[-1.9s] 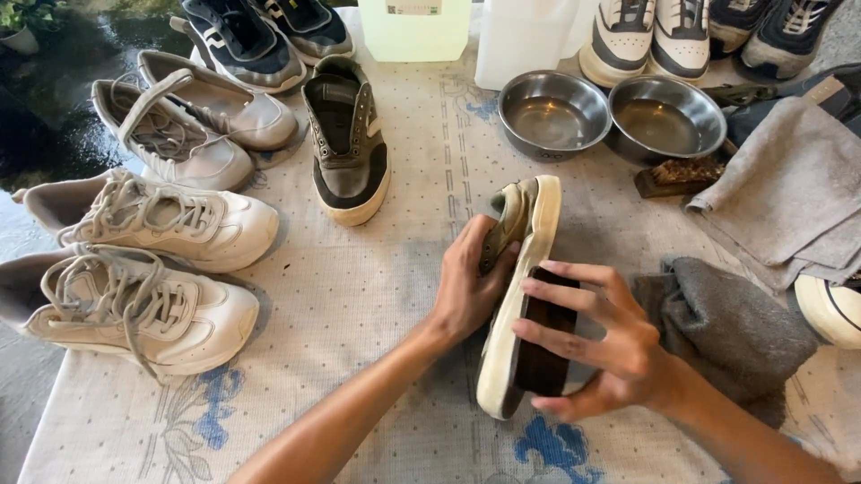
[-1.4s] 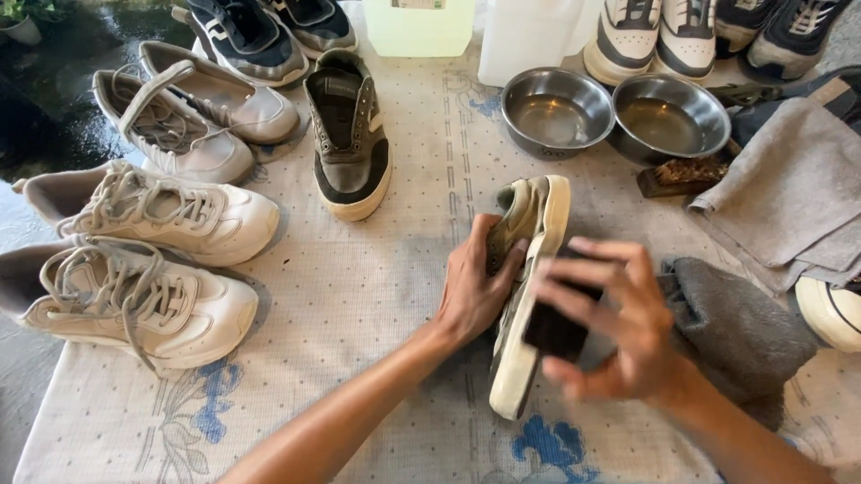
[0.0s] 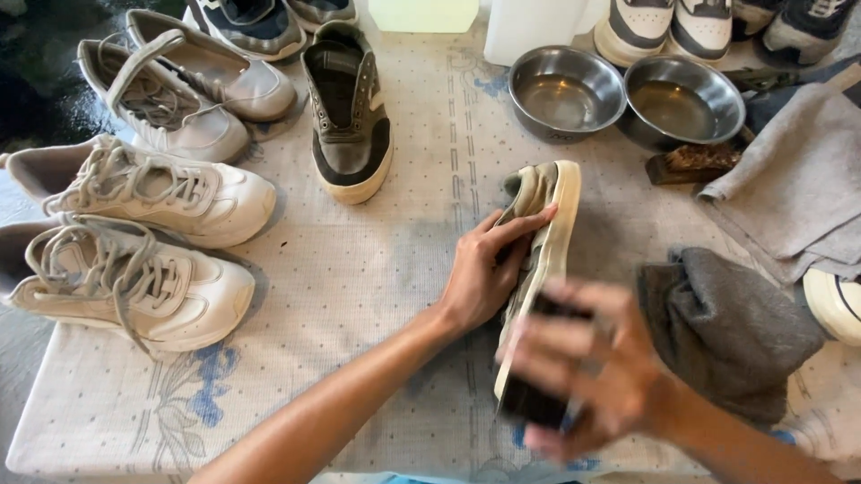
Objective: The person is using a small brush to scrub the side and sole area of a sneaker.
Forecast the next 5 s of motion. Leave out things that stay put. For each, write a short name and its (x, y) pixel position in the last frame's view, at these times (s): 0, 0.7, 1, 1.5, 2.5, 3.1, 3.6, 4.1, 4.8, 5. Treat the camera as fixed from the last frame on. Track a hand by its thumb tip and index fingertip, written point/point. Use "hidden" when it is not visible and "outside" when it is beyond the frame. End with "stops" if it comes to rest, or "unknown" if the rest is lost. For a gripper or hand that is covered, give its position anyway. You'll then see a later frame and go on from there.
olive sneaker with cream sole: (538, 276) (543, 275) (545, 275) (544, 273) (553, 277) (547, 276) (548, 288) (553, 296) (542, 296) (545, 292)
black scrub brush: (546, 360) (541, 368) (575, 313) (515, 413) (550, 396) (574, 324) (597, 275) (601, 236) (584, 289) (593, 248)
left hand: (528, 236)/(551, 204) (529, 237)/(554, 207) (531, 237)/(555, 207) (529, 238)/(554, 207) (534, 243)/(566, 211) (537, 244)/(567, 210) (541, 254)/(575, 217) (550, 244)/(568, 197) (536, 240)/(554, 203) (533, 234)/(551, 202)
right hand: (529, 420)/(520, 341) (521, 433)/(515, 353) (537, 385)/(539, 307) (501, 462)/(471, 397) (537, 439)/(516, 422) (552, 398)/(547, 321) (583, 312)/(575, 249) (578, 284)/(577, 221) (573, 340)/(557, 275) (575, 296)/(566, 239)

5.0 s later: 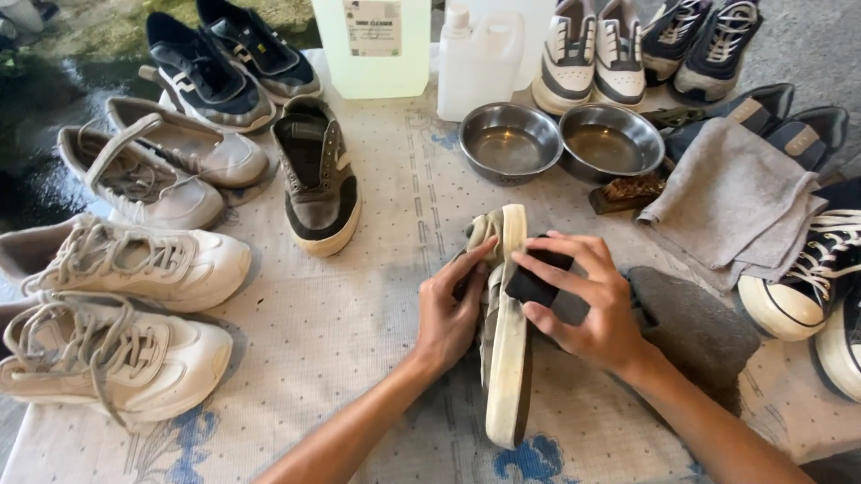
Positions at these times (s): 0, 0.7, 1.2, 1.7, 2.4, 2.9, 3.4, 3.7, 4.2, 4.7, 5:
black scrub brush: (538, 274) (534, 289) (531, 287) (531, 298) (536, 395) (545, 322) (561, 355) (563, 367) (553, 314) (548, 301) (555, 323)
left hand: (486, 268)/(497, 237) (485, 275)/(502, 250) (481, 280)/(495, 246) (473, 279)/(497, 253) (483, 277)/(506, 255) (490, 279)/(513, 257) (488, 281)/(513, 257) (485, 281)/(511, 257) (487, 279)/(517, 266) (486, 283)/(515, 259) (487, 286)/(511, 256)
right hand: (528, 320)/(514, 269) (526, 342)/(507, 284) (524, 343)/(509, 289) (536, 354)/(507, 295) (544, 448)/(507, 392) (534, 396)/(514, 342) (557, 415)/(533, 357) (554, 429)/(537, 367) (555, 361)/(516, 302) (545, 353)/(521, 294) (549, 392)/(534, 327)

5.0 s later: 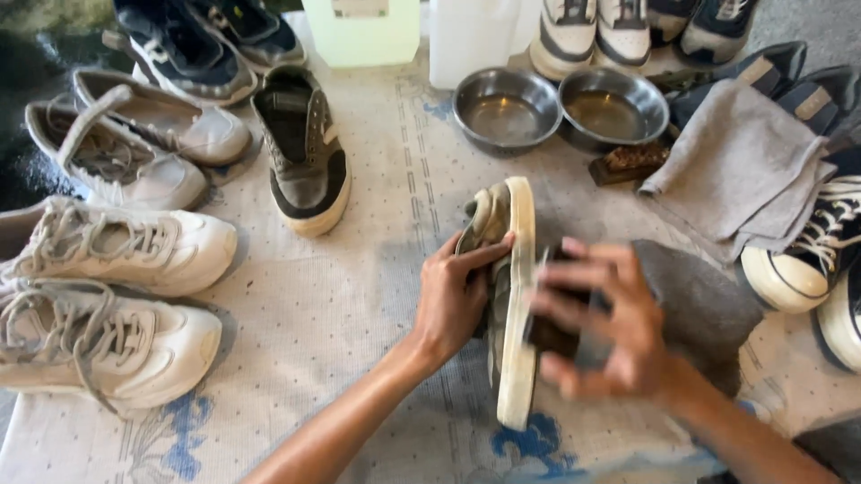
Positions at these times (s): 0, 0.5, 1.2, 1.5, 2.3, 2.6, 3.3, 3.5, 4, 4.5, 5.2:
olive sneaker with cream sole: (510, 296) (515, 295) (530, 295) (525, 298) (527, 299) (524, 298) (512, 295) (518, 297) (524, 296) stops
black scrub brush: (556, 304) (551, 345) (557, 400) (554, 420) (538, 411) (541, 419) (552, 368) (542, 418) (538, 419) (548, 405) (579, 425)
left hand: (485, 265)/(511, 235) (488, 264)/(516, 238) (509, 263)/(531, 239) (510, 259)/(526, 240) (502, 264)/(532, 240) (500, 264)/(523, 242) (493, 258)/(518, 237) (493, 258)/(520, 238) (506, 260)/(530, 238) stops
right hand: (549, 374)/(533, 308) (522, 421)/(509, 357) (547, 454)/(534, 400) (551, 476)/(532, 430) (534, 467)/(507, 396) outside/(511, 414) (535, 437)/(527, 390) (537, 472)/(522, 417) (527, 452)/(506, 400) (521, 454)/(503, 416) (551, 436)/(531, 456)

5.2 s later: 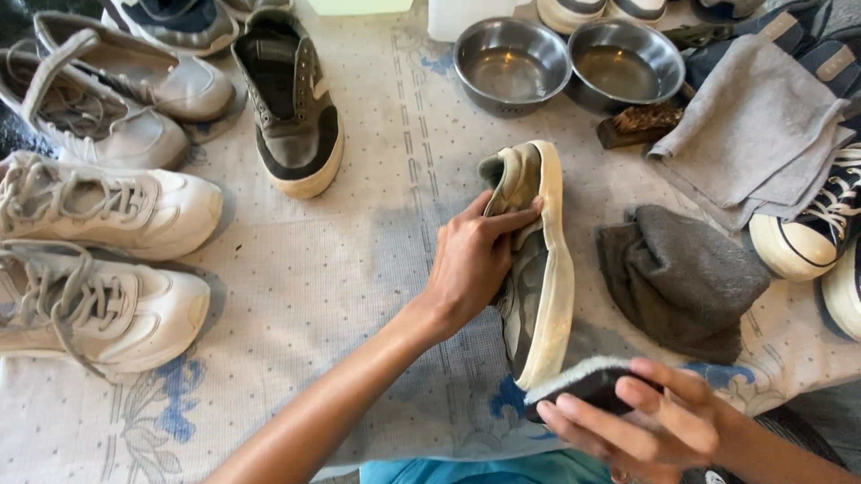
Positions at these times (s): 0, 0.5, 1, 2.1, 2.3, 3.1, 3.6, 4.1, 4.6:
black scrub brush: (587, 391) (586, 370) (561, 380) (586, 352) (564, 394) (603, 346) (595, 396) (577, 381) (564, 383)
right hand: (558, 402)/(538, 421) (561, 424)/(541, 394) (526, 433)/(506, 383) (565, 386)/(539, 342) (547, 437)/(525, 375) (572, 420)/(558, 372) (556, 406)/(535, 423) (550, 412)/(521, 411) (539, 413)/(527, 384)

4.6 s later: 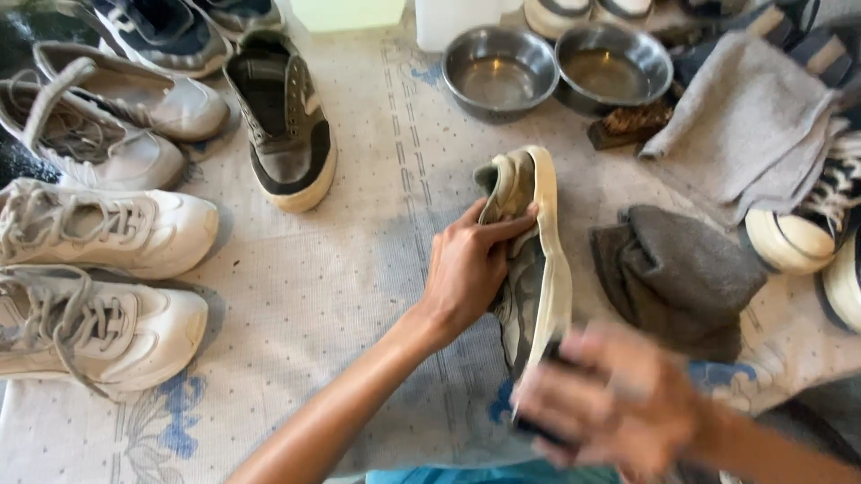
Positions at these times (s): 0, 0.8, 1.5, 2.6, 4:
olive sneaker with cream sole: (535, 269) (528, 275) (497, 270) (499, 269) (502, 262)
black scrub brush: (553, 390) (598, 287) (492, 61) (501, 86) (501, 86)
dark gray cloth: (677, 277) (677, 277) (677, 277) (625, 234) (541, 407)
left hand: (511, 231)/(537, 212) (504, 230)/(532, 210) (470, 214)/(484, 165) (482, 219)/(476, 162) (484, 214)/(478, 167)
right hand: (534, 420)/(520, 391) (594, 337)/(599, 265) (470, 75)/(480, 52) (620, 218)/(628, 154) (506, 413)/(474, 391)

